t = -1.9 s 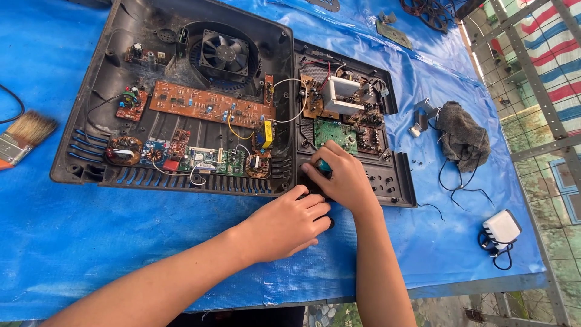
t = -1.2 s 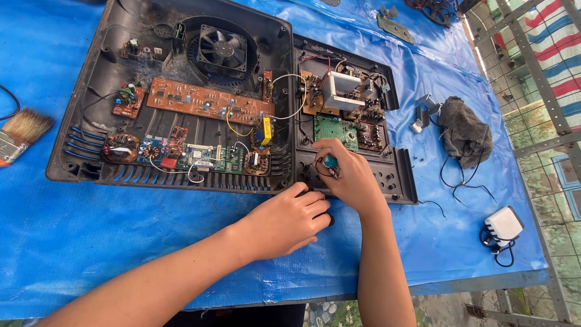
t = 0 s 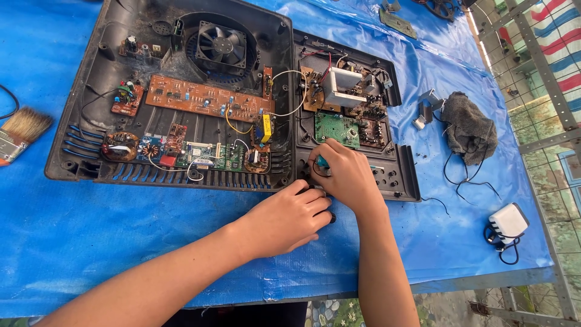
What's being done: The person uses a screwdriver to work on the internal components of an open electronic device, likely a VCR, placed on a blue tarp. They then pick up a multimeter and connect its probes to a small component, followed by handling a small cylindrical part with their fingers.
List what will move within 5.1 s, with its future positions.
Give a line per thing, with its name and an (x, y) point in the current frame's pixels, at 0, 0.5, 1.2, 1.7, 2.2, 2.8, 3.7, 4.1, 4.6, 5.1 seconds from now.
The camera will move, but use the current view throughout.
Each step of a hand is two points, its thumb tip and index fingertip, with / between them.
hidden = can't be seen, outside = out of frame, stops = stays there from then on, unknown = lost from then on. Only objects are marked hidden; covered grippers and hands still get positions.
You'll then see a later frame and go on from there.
teal-handled screwdriver: (322, 163) (333, 163) (319, 162) (319, 162) (325, 164) (330, 163) (320, 162) (322, 164) (325, 164) (399, 162)
right hand: (311, 168)/(316, 161) (317, 163)/(321, 161) (309, 168)/(315, 159) (308, 171)/(315, 160) (313, 165)/(315, 161) (312, 163)/(313, 161) (309, 169)/(315, 161) (309, 165)/(313, 160) (309, 164)/(311, 154) (389, 135)/(387, 134)

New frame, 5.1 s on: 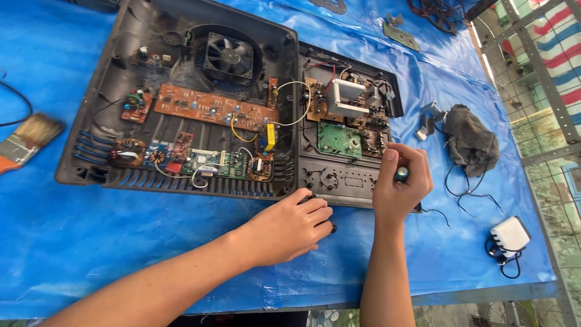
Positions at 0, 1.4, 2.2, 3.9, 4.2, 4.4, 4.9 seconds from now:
teal-handled screwdriver: (400, 174) (395, 166) (372, 158) hidden (297, 232) stops
left hand: (313, 246)/(325, 225) (317, 225)/(318, 232) (244, 207)/(238, 189) outside outside outside outside
right hand: (391, 148)/(389, 146) (390, 170)/(399, 155) (364, 159)/(378, 150) unknown

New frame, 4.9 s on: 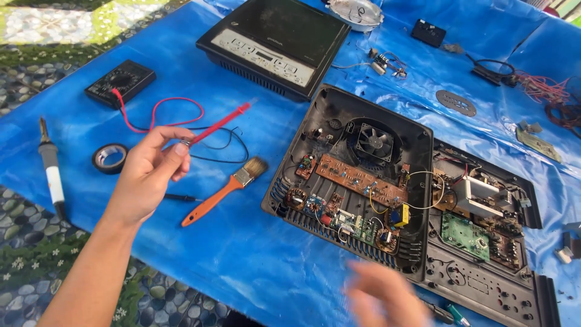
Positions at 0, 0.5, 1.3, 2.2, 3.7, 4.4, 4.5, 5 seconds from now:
red multimeter probe with lead: (219, 124) (245, 170) (257, 171) (270, 182) (221, 135) hidden hidden hidden
small metal wire coil: (186, 144) (194, 185) (209, 186) (193, 178) (347, 241) (536, 274) (515, 272) (508, 272)
left hand: (186, 147)/(193, 139) (190, 187)/(207, 181) (211, 186)/(213, 177) (211, 183)/(215, 167) (336, 228)/(343, 222) (456, 274)/(462, 264) (440, 279)/(446, 270) (410, 283)/(410, 279)
right hand: (320, 276)/(314, 248) (231, 178)/(222, 174) (239, 181)/(231, 170) (263, 187)/(255, 181) (360, 234)/(352, 213) (443, 268)/(451, 262) (433, 274)/(441, 268) (421, 282)/(428, 273)

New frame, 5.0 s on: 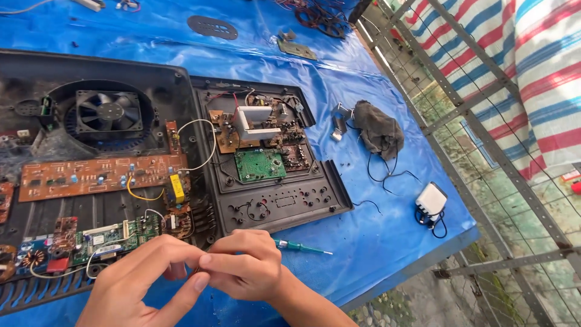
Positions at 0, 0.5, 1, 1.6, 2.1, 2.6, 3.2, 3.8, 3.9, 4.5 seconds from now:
small metal wire coil: (204, 259) (202, 264) (207, 265) (211, 255) (205, 261) (203, 267) (209, 260) (212, 255) (213, 256) (215, 262)
left hand: (203, 274)/(208, 263) (202, 267)/(209, 252) (207, 276)/(204, 258) (203, 270)/(206, 247) (195, 265)/(202, 250) (191, 269)/(202, 257) (200, 272)/(203, 252) (205, 270)/(203, 260) (204, 270)/(203, 261) (201, 274)/(203, 269)
right hand: (202, 273)/(204, 261) (213, 261)/(209, 254) (215, 262)/(209, 259) (215, 259)/(217, 257) (211, 262)/(214, 260) (208, 269)/(213, 265) (214, 264)/(218, 259) (217, 260)/(217, 259) (217, 260)/(218, 260) (227, 260)/(226, 259)

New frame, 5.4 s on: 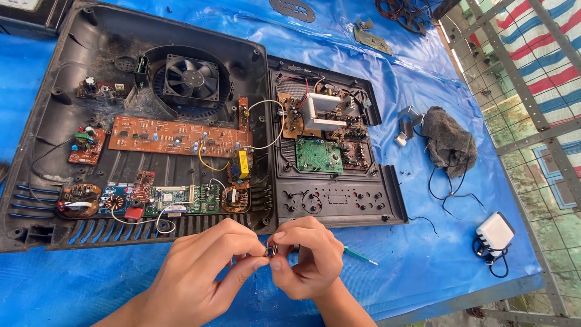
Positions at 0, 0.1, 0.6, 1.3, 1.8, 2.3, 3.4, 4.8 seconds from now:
small metal wire coil: (272, 250) (272, 250) (270, 258) (267, 250) (269, 239) (269, 238) (271, 240) (269, 245)
left hand: (260, 257)/(257, 256) (260, 258)/(258, 257) (259, 260)/(258, 258) (265, 259)/(267, 244) (268, 252)/(268, 236) (270, 253)/(265, 242) (272, 256)/(273, 226) (268, 251)/(272, 241)
right hand: (275, 254)/(279, 238) (275, 254)/(279, 239) (268, 257)/(280, 250) (296, 257)/(295, 255) (360, 253)/(329, 264) (364, 258)/(327, 266) (415, 286)/(315, 285) (413, 284)/(312, 275)

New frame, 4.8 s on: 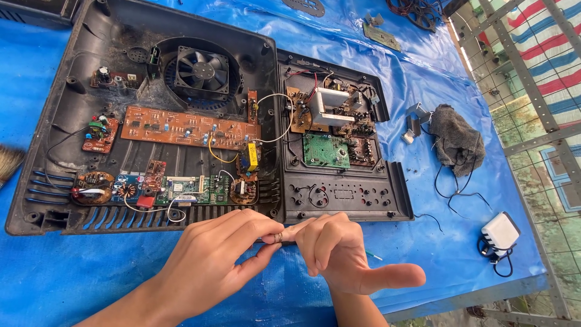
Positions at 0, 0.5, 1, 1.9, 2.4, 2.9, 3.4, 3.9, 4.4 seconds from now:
right hand: (423, 280)/(320, 269) (416, 296)/(304, 290) (423, 267)/(314, 277) (435, 270)/(322, 268) (427, 267)/(313, 270) (430, 269)/(315, 272) (428, 268)/(313, 272) (423, 265)/(314, 268) (421, 265)/(303, 271)

